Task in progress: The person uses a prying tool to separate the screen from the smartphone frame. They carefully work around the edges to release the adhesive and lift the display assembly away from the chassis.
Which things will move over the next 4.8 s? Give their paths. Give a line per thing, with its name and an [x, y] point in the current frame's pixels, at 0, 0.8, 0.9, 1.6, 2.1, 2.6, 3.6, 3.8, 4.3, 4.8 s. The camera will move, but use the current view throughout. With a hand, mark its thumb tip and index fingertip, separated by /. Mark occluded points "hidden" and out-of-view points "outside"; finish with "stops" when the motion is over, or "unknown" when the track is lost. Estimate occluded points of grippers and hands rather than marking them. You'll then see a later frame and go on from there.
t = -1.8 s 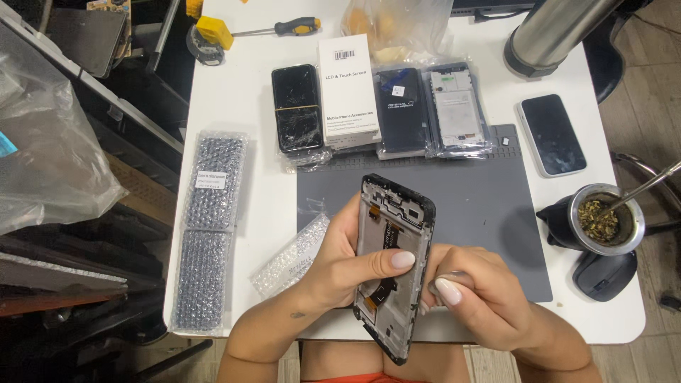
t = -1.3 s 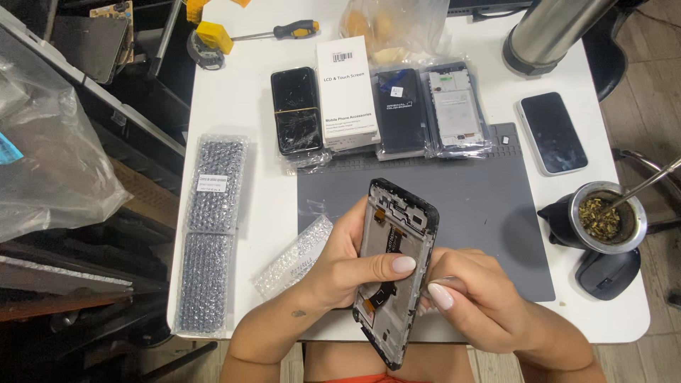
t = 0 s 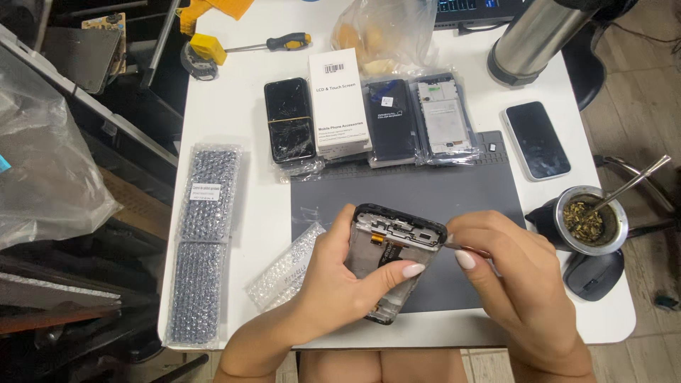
smartphone frame with screen and flex cable: [392, 261] [394, 259] [393, 259] [389, 273] [390, 271] [390, 272] [385, 271] [382, 269] [379, 265] [379, 258]
thin metal prying tool: [466, 249] [444, 246] [441, 249] [451, 255] [449, 253] [444, 256] [430, 275] [436, 261] [431, 265] [417, 262]
left hand: [415, 263]/[389, 232] [412, 264]/[376, 240] [411, 264]/[378, 236] [412, 276]/[393, 233] [414, 273]/[398, 231] [414, 271]/[400, 230] [409, 268]/[402, 222] [401, 258]/[398, 212] [400, 254]/[396, 217] [395, 247]/[394, 207]
right hand: [466, 253]/[454, 243] [454, 243]/[450, 251] [445, 248]/[449, 255] [457, 255]/[454, 262] [453, 248]/[457, 267] [448, 254]/[475, 276] [434, 275]/[459, 291] [438, 265]/[444, 276] [434, 266]/[442, 281] [418, 267]/[438, 284]

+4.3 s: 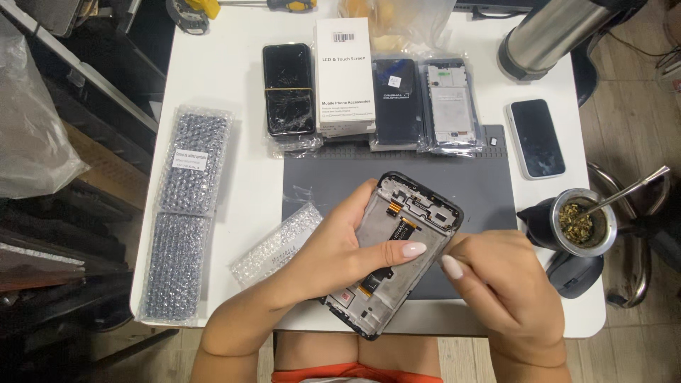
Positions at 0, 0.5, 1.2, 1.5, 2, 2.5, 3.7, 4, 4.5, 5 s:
smartphone frame with screen and flex cable: [390, 255] [391, 248] [391, 242] [391, 238] [386, 235] [387, 231] [376, 220] [378, 221] [376, 220] [375, 236]
thin metal prying tool: [445, 259] [429, 255] [429, 250] [426, 250] [413, 261] [402, 280] [392, 291] [403, 271] [391, 292] [485, 247]
left hand: [417, 246]/[410, 205] [412, 238]/[409, 195] [413, 234]/[406, 189] [412, 229]/[402, 192] [407, 224]/[399, 179] [407, 216]/[401, 173] [391, 199]/[389, 157] [392, 201]/[388, 158] [392, 202]/[386, 155] [385, 213]/[391, 171]
right hand: [449, 260]/[453, 275] [431, 260]/[448, 279] [433, 252]/[460, 283] [432, 251]/[460, 281] [418, 265]/[447, 287] [406, 283]/[433, 293] [397, 293]/[422, 303] [406, 273]/[436, 286] [396, 294]/[416, 303] [481, 236]/[468, 262]

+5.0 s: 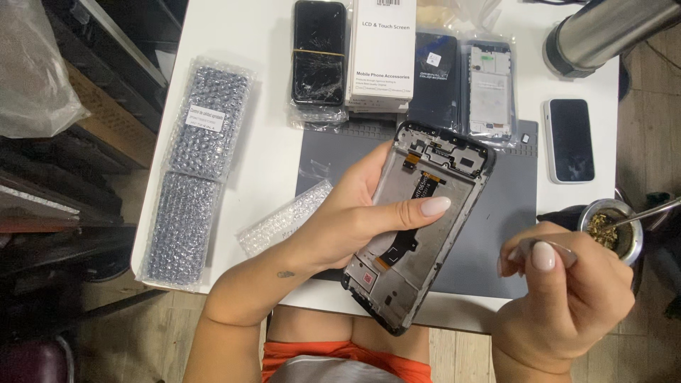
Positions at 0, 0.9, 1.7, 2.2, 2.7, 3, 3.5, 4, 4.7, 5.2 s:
smartphone frame with screen and flex cable: [419, 227] [441, 255] [450, 282] [453, 282] [454, 273] [450, 268] [445, 269] [445, 269] [443, 232] [454, 217]
thin metal prying tool: [541, 253] [507, 262] [574, 283] [554, 297] [547, 266] [517, 277] [518, 278] [528, 275] [512, 247] [535, 237]
left hand: [440, 204]/[443, 157] [467, 250]/[465, 196] [477, 291]/[486, 232] [481, 291]/[476, 245] [478, 288]/[461, 247] [473, 273]/[451, 237] [464, 278]/[428, 247] [461, 280]/[420, 249] [463, 257]/[462, 171] [461, 233]/[449, 125]
right hand: [543, 241]/[513, 266] [525, 269]/[499, 260] [588, 286]/[541, 290] [557, 302]/[539, 309] [560, 271]/[547, 281] [524, 277]/[526, 286] [521, 282]/[527, 295] [531, 281]/[520, 290] [523, 248]/[517, 266] [549, 227]/[523, 262]

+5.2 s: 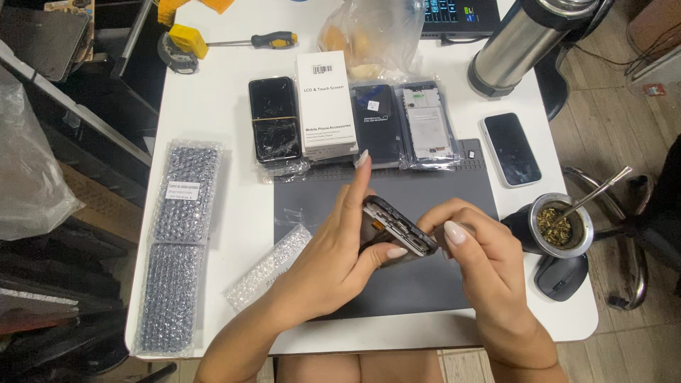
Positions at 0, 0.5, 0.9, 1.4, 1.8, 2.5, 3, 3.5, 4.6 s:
smartphone frame with screen and flex cable: [385, 234] [387, 251] [379, 256] [374, 261] [376, 260] [379, 263] [377, 260] [375, 247] [369, 246]
thin metal prying tool: [449, 237] [448, 256] [446, 273] [435, 289] [435, 281] [441, 285] [437, 281] [428, 258] [421, 252]
left hand: [397, 246]/[365, 161] [400, 276]/[404, 176] [423, 315]/[401, 183] [427, 306]/[397, 204] [432, 297]/[397, 203] [433, 302]/[398, 204] [431, 296]/[396, 203] [432, 265]/[392, 193] [424, 254]/[386, 190]
right hand: [454, 227]/[449, 261] [445, 252]/[447, 287] [442, 273]/[446, 298] [439, 282]/[444, 306] [440, 279]/[437, 300] [448, 281]/[442, 304] [441, 278]/[440, 294] [432, 253]/[436, 271] [426, 247]/[438, 263]

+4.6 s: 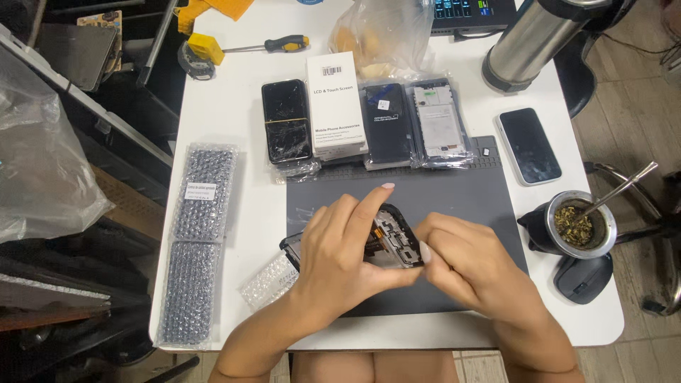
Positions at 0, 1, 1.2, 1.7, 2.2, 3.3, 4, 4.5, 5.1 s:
smartphone frame with screen and flex cable: [370, 245] [382, 265] [383, 264] [377, 277] [377, 278] [376, 277] [383, 277] [382, 278] [383, 283]
thin metal prying tool: [421, 251] [450, 277] [448, 276] [462, 310] [445, 317] [440, 310] [445, 314] [436, 318] [446, 302]
left hand: [426, 253]/[386, 189] [442, 299]/[402, 206] [444, 295]/[400, 209] [438, 318]/[388, 234] [436, 325]/[397, 234] [441, 306]/[398, 224] [441, 323]/[404, 219] [443, 326]/[402, 218] [445, 314]/[407, 227]
right hand: [425, 247]/[439, 263] [452, 270]/[445, 301] [448, 268]/[445, 294] [458, 310]/[464, 322] [449, 311]/[457, 325] [446, 305]/[451, 320] [450, 308]/[453, 322] [445, 314]/[449, 326] [450, 296]/[446, 319]

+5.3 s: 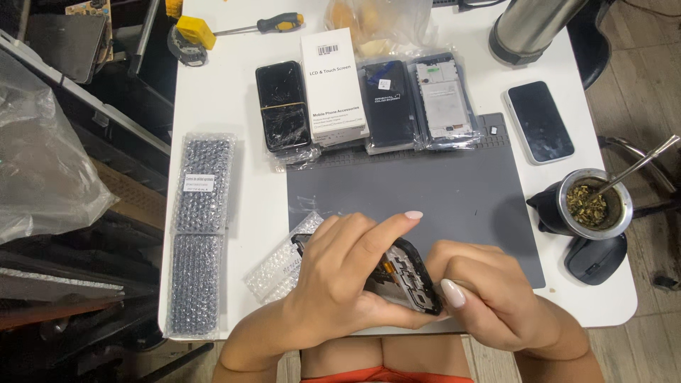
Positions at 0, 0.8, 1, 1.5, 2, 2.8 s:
smartphone frame with screen and flex cable: [383, 273] [375, 269] [379, 275] [377, 267] [375, 268] [351, 251]
thin metal prying tool: [448, 292] [441, 291] [443, 305] [454, 281] [447, 283] [426, 290]
left hand: [445, 300]/[409, 215] [438, 310]/[414, 216] [438, 318]/[424, 227] [437, 310]/[433, 231] [434, 314]/[432, 229] [417, 269]/[422, 215]
right hand: [451, 288]/[453, 307] [445, 286]/[454, 297] [451, 301]/[457, 314] [458, 275]/[460, 296] [453, 278]/[457, 297] [432, 295]/[432, 285]

